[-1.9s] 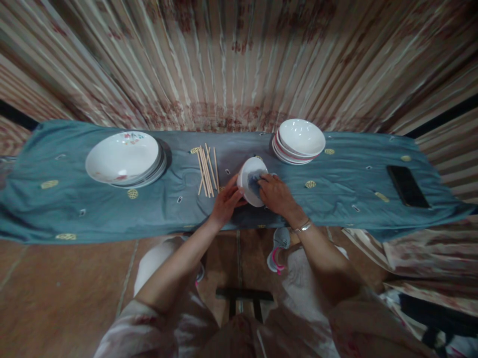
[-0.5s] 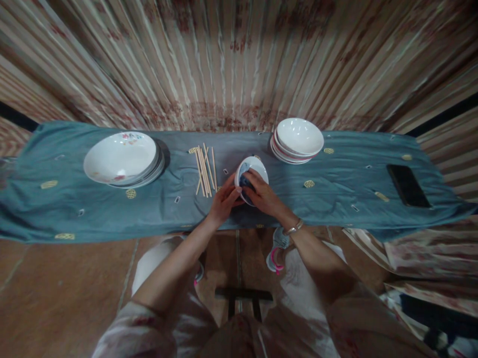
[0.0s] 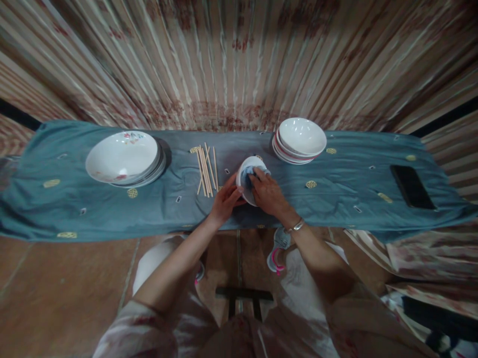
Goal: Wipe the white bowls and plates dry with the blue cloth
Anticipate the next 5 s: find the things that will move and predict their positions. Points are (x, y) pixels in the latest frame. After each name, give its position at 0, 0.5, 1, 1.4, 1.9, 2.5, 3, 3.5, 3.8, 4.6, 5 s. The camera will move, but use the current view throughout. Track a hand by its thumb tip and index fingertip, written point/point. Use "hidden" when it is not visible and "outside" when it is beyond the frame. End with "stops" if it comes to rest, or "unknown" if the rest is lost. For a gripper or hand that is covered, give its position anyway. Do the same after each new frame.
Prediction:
blue cloth: (251, 176) (252, 187) (251, 193) (249, 189) (246, 180) (248, 191) (251, 195) (249, 178) (255, 170) (255, 184) (251, 193)
right hand: (254, 187)/(246, 176) (256, 191)/(249, 191) (249, 193)/(240, 194) (246, 191)/(237, 186) (250, 191)/(241, 179) (249, 193)/(247, 198) (247, 190)/(245, 196) (248, 182)/(240, 172) (253, 182)/(249, 165) (258, 187)/(256, 191) (251, 193)/(250, 199)

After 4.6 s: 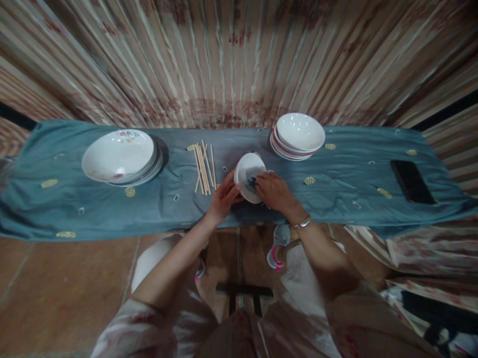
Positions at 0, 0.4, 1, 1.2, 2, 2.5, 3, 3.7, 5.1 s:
blue cloth: (252, 181) (249, 190) (250, 196) (252, 198) (253, 198) (247, 184) (247, 173) (257, 169) (258, 198)
right hand: (256, 184)/(254, 189) (249, 190)/(248, 196) (245, 196)/(242, 194) (248, 201)/(245, 197) (249, 202)/(247, 199) (243, 187)/(241, 182) (244, 175)/(240, 171) (257, 167)/(252, 165) (252, 193)/(246, 193)

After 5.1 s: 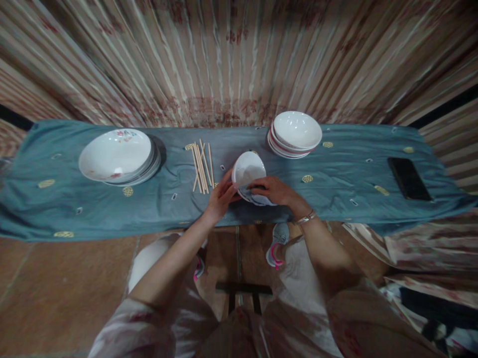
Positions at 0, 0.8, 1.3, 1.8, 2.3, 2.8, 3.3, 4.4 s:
blue cloth: (256, 197) (249, 194) (247, 185) (250, 198) (257, 201) (244, 186) (246, 173) (249, 192)
right hand: (249, 192)/(244, 192) (236, 190)/(238, 189) (233, 174)/(234, 178) (238, 200)/(236, 193) (249, 201)/(242, 196) (242, 186)/(230, 174) (251, 186)/(241, 173) (243, 186)/(232, 187)

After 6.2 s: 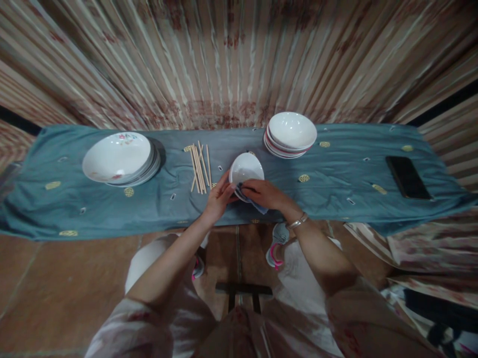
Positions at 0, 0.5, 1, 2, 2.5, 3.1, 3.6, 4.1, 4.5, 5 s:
small white floral bowl: (246, 177) (246, 174) (243, 171) (237, 166) (231, 167) (230, 166) (225, 168) (223, 166) (227, 166) (228, 167)
blue cloth: (248, 195) (245, 190) (250, 186) (254, 158) (226, 154) (243, 145) (234, 148) (237, 144) (245, 153) (245, 151)
left hand: (237, 184)/(234, 170) (234, 181)/(231, 169) (242, 191)/(240, 171) (225, 164)/(223, 177) (220, 164)/(222, 173) (216, 161)/(224, 168) (214, 164)/(221, 170) (212, 163)/(218, 170) (209, 165)/(215, 171) (214, 167)/(220, 176)
right hand: (243, 191)/(243, 196) (240, 200)/(238, 195) (245, 195)/(248, 195) (248, 166)/(244, 158) (224, 172)/(219, 154) (243, 159)/(239, 144) (235, 169)/(226, 151) (237, 161)/(233, 145) (243, 157)/(243, 149) (235, 162)/(243, 146)

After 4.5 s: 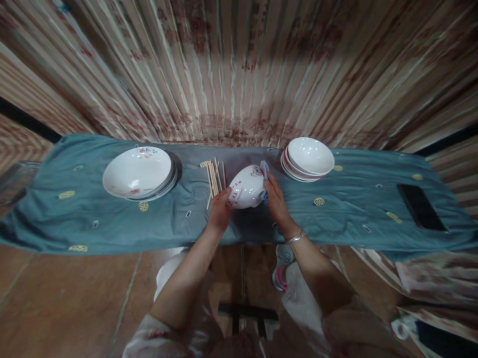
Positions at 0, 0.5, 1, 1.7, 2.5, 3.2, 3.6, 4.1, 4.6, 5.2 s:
small white floral bowl: (247, 187) (249, 188) (247, 189) (245, 191) (247, 189) (241, 190) (241, 193) (240, 190) (238, 188) (237, 193)
blue cloth: (265, 174) (266, 173) (264, 172) (261, 171) (263, 171) (258, 172) (256, 173) (245, 175) (257, 177) (247, 169)
left hand: (233, 186)/(236, 191) (239, 189)/(241, 196) (237, 190)/(233, 185) (235, 190)/(235, 194) (235, 188)/(234, 193) (229, 194)/(230, 184) (231, 191)/(230, 196) (231, 189)/(230, 189) stops
right hand: (264, 179)/(261, 169) (257, 184)/(262, 167) (255, 186)/(260, 167) (250, 193)/(257, 168) (256, 183)/(261, 166) (245, 189)/(252, 165) (241, 197)/(252, 168) (238, 197)/(237, 176) (255, 183)/(251, 168) (242, 189)/(240, 169)

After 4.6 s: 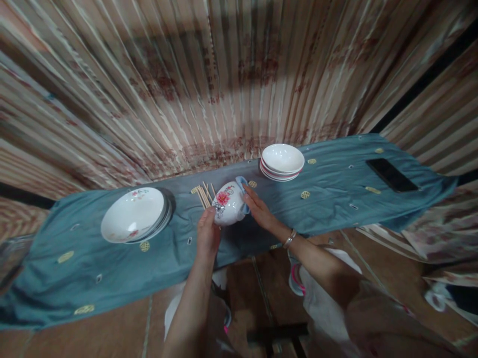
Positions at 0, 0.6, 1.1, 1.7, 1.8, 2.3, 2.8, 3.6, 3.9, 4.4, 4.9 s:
blue cloth: (243, 189) (232, 185) (243, 184) (239, 182) (239, 183) (227, 190) (239, 189) (244, 181) (242, 182) (231, 188) (244, 186)
left hand: (215, 206)/(218, 204) (219, 208)/(221, 205) (220, 208)/(222, 205) (223, 213)/(219, 203) (221, 210)/(221, 205) (218, 210)/(219, 211) (213, 210)/(216, 211) (220, 207)/(229, 204) (220, 209)/(215, 201) (216, 207)/(219, 206) (212, 206)/(217, 206)
right hand: (242, 195)/(237, 183) (232, 204)/(226, 186) (237, 191)/(235, 180) (233, 198)/(234, 180) (233, 201)/(232, 181) (227, 211)/(221, 193) (239, 191)/(234, 185) (244, 188)/(240, 178) (239, 197)/(235, 180) (231, 210)/(225, 190) (242, 198)/(238, 183)

